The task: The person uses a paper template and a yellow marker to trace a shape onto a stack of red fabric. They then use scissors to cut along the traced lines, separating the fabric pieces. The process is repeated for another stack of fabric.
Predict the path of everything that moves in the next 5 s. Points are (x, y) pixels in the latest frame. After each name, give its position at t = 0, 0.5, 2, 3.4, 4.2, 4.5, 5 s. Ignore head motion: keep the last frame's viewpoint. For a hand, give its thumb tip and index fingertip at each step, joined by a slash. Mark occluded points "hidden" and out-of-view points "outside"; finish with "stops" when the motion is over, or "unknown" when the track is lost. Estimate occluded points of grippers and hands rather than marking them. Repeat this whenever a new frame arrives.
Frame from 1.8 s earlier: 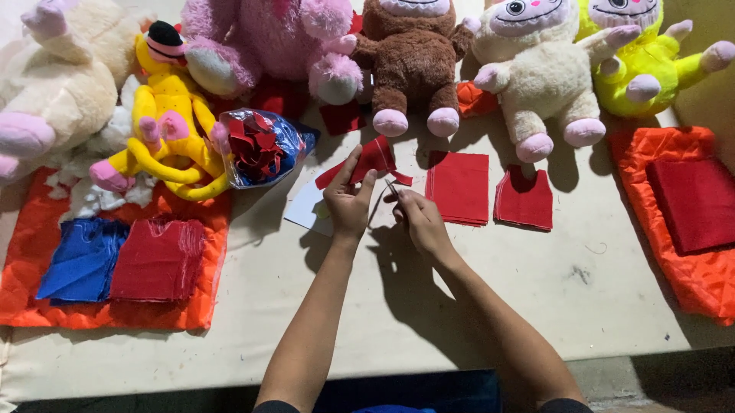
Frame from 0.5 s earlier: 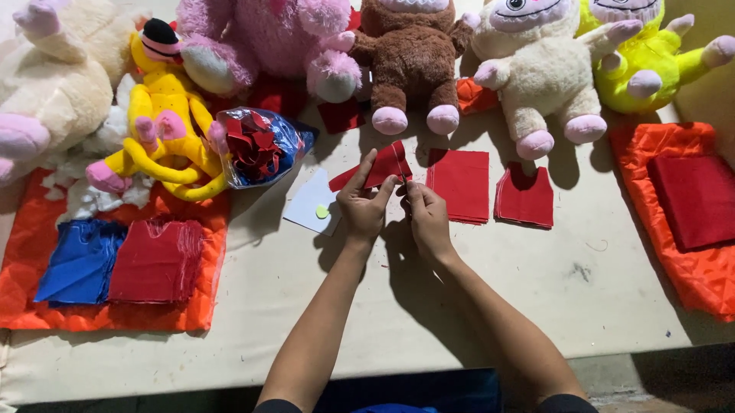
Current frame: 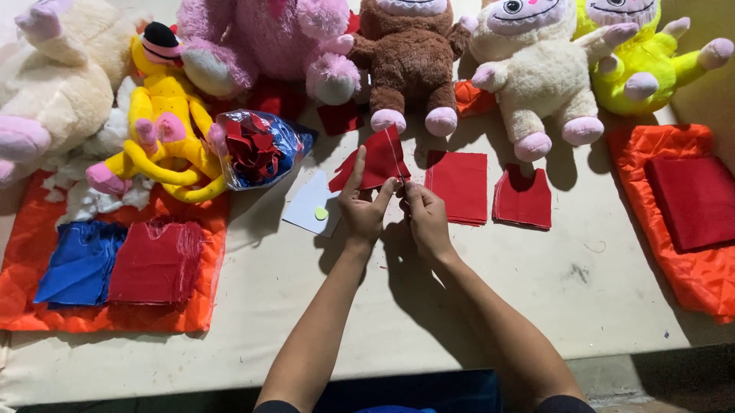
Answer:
red vest-shaped fabric piece: (377, 159) (377, 162) (376, 157) (375, 160) (381, 159) (362, 155) (400, 171)
small black scissors: (405, 192) (404, 192) (409, 186) (409, 188) (415, 179) (418, 179) (439, 171)
left hand: (397, 180)/(361, 147) (393, 178)/(363, 150) (401, 182)/(363, 147) (400, 181)/(360, 148) (409, 186)/(369, 148) (390, 177)/(348, 141) (380, 188)/(369, 142)
right hand: (409, 179)/(396, 195) (408, 180)/(394, 195) (412, 178)/(399, 191) (413, 177)/(403, 190) (419, 174)/(410, 185) (427, 172)/(413, 183) (419, 174)/(425, 184)

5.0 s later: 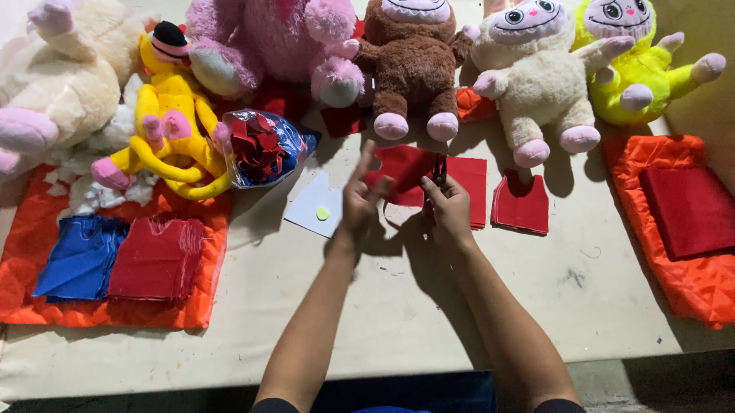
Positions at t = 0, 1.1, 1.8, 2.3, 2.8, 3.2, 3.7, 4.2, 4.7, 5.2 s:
red vest-shaped fabric piece: (402, 174) (389, 211) (381, 200) (383, 208) (385, 207) (385, 204) (388, 209) stops
small black scissors: (440, 174) (412, 188) (410, 191) (410, 198) (409, 191) (408, 187) hidden hidden hidden hidden
left hand: (383, 189)/(372, 145) (389, 207)/(397, 193) (384, 191)/(386, 171) (393, 200)/(393, 173) (398, 203)/(398, 168) (399, 203)/(399, 165) (403, 209)/(401, 167) (404, 212)/(401, 165) (409, 213)/(404, 164) (410, 216)/(404, 162)
right hand: (420, 178)/(426, 187) (402, 196)/(400, 192) (417, 188)/(402, 194) (411, 188)/(408, 208) (408, 188)/(405, 203) stops

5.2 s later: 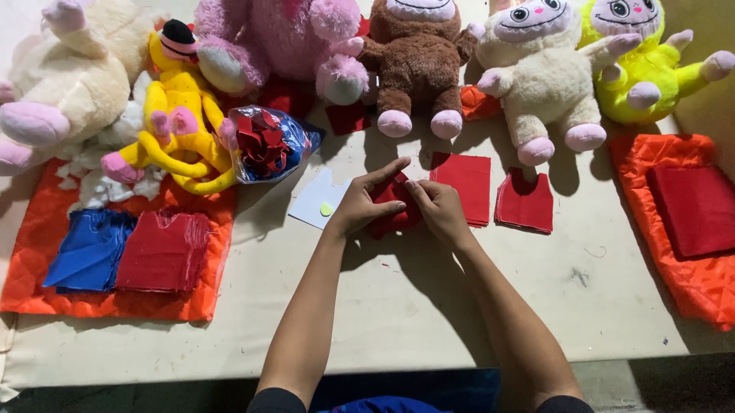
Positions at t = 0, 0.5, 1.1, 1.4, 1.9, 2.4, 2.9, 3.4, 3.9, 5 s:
small black scissors: hidden (412, 186) (432, 173) (440, 189) (419, 173) (408, 183) (404, 179) (405, 179) (403, 179) (409, 174)
narrow red fabric strip: hidden hidden hidden (410, 173) (395, 171) hidden hidden hidden hidden (390, 164)
left hand: (412, 211)/(406, 156) (411, 212)/(405, 154) (403, 195)/(402, 162) (390, 185)/(396, 163) (383, 188)/(392, 175) (392, 189)/(390, 164) (394, 195)/(392, 166) (396, 197)/(393, 168) (397, 200)/(395, 168) (395, 197)/(387, 156)
right hand: (410, 183)/(405, 194) (417, 178)/(410, 193) (417, 178)/(417, 174) (433, 198)/(432, 193) (412, 177)/(408, 165) (413, 179)/(410, 191) (401, 178)/(395, 182) (400, 179)/(394, 183) (401, 180)/(394, 185) (408, 175)/(405, 182)

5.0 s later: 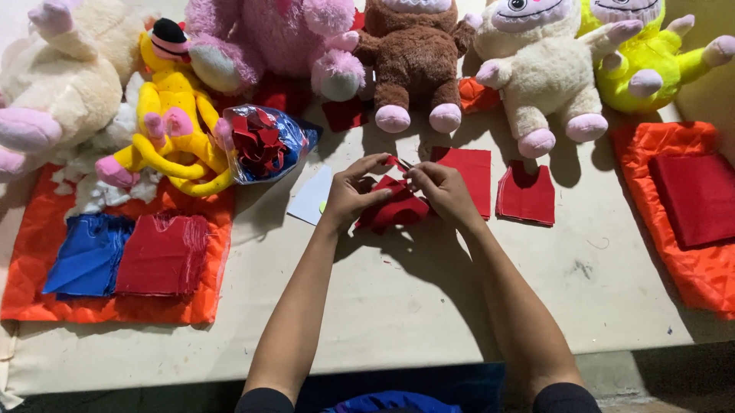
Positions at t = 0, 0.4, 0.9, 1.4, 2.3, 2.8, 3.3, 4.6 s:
red vest-shaped fabric piece: (394, 206) (380, 206) (381, 206) (381, 206) (382, 207) (403, 164) (394, 192) (527, 191)
small black scissors: (410, 171) (410, 188) (408, 186) (409, 186) (409, 187) (440, 160) (425, 161) (563, 173)
narrow red fabric strip: (390, 162) (348, 150) (212, 107) (204, 121) hidden hidden hidden hidden
left hand: (397, 195)/(388, 154) (335, 149)/(331, 143) (179, 105)/(175, 98) (179, 118)/(180, 111) (272, 139)/(283, 130) (378, 167)/(382, 166) (389, 179)/(384, 172) (390, 175)/(398, 170)
right hand: (409, 173)/(406, 180) (399, 200)/(398, 190) (396, 197)/(414, 201) (399, 198)/(405, 194) (399, 199)/(400, 192) (418, 165)/(428, 172) (416, 162)/(414, 170) (542, 176)/(556, 181)

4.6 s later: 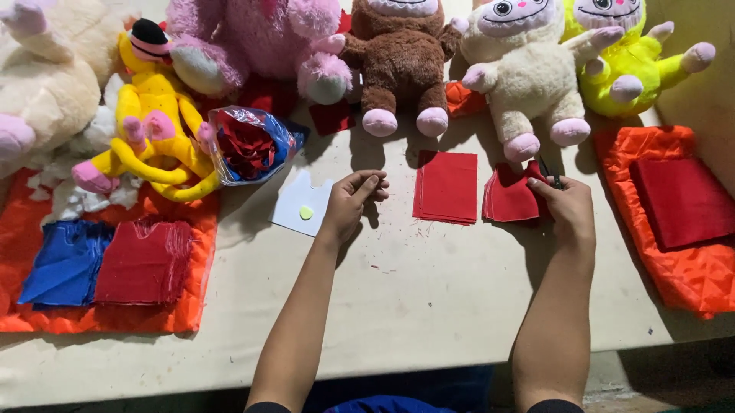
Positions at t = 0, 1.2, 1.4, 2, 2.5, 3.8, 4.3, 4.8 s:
small black scissors: (547, 176) (548, 181) (548, 181) (557, 173) (430, 197) (413, 165) stops
red rectangular fabric piece: (447, 186) (447, 186) (447, 186) (447, 186) (447, 186) (378, 182) stops
left hand: (377, 178)/(385, 174) (379, 178)/(386, 173) (379, 177)/(386, 172) (378, 178)/(386, 176) (380, 178)/(386, 176) (383, 188)/(374, 179) (349, 162)/(360, 157) (358, 171)/(363, 162)
right hand: (527, 179)/(540, 184) (525, 191)/(538, 193) (532, 195)/(541, 195) (540, 183)/(544, 186) (430, 210)/(432, 193) (390, 179)/(407, 185) stops

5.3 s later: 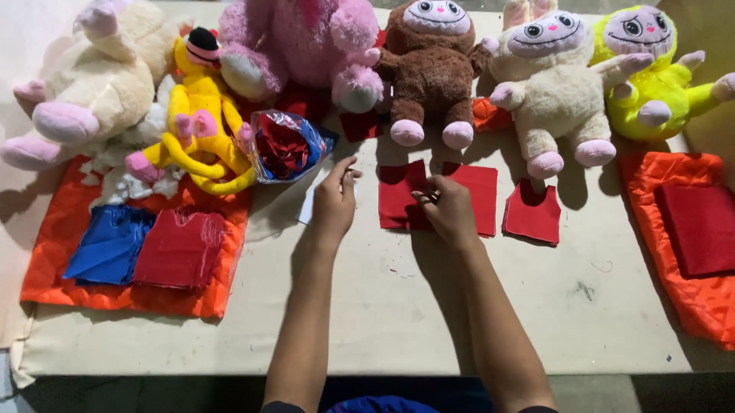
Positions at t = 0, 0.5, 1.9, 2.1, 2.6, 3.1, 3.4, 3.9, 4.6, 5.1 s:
small black scissors: (428, 194) (468, 169) (484, 191) stops
white paper vest template: (309, 203) (334, 208) (409, 196) stops
yellow marking chalk: hidden hidden (440, 173) (457, 168) (449, 175) (445, 175) (448, 172) (452, 169) (448, 172) (447, 174)
left hand: (349, 174)/(355, 161) (341, 214)/(315, 182) (411, 201)/(415, 187) (423, 209)/(420, 191) (425, 208)/(419, 185) stops
right hand: (416, 193)/(428, 185) (468, 182)/(479, 168) (436, 173)/(443, 174) (456, 165)/(460, 168) (444, 172)/(450, 172) (440, 172)/(446, 173) (442, 171)/(445, 173) stops

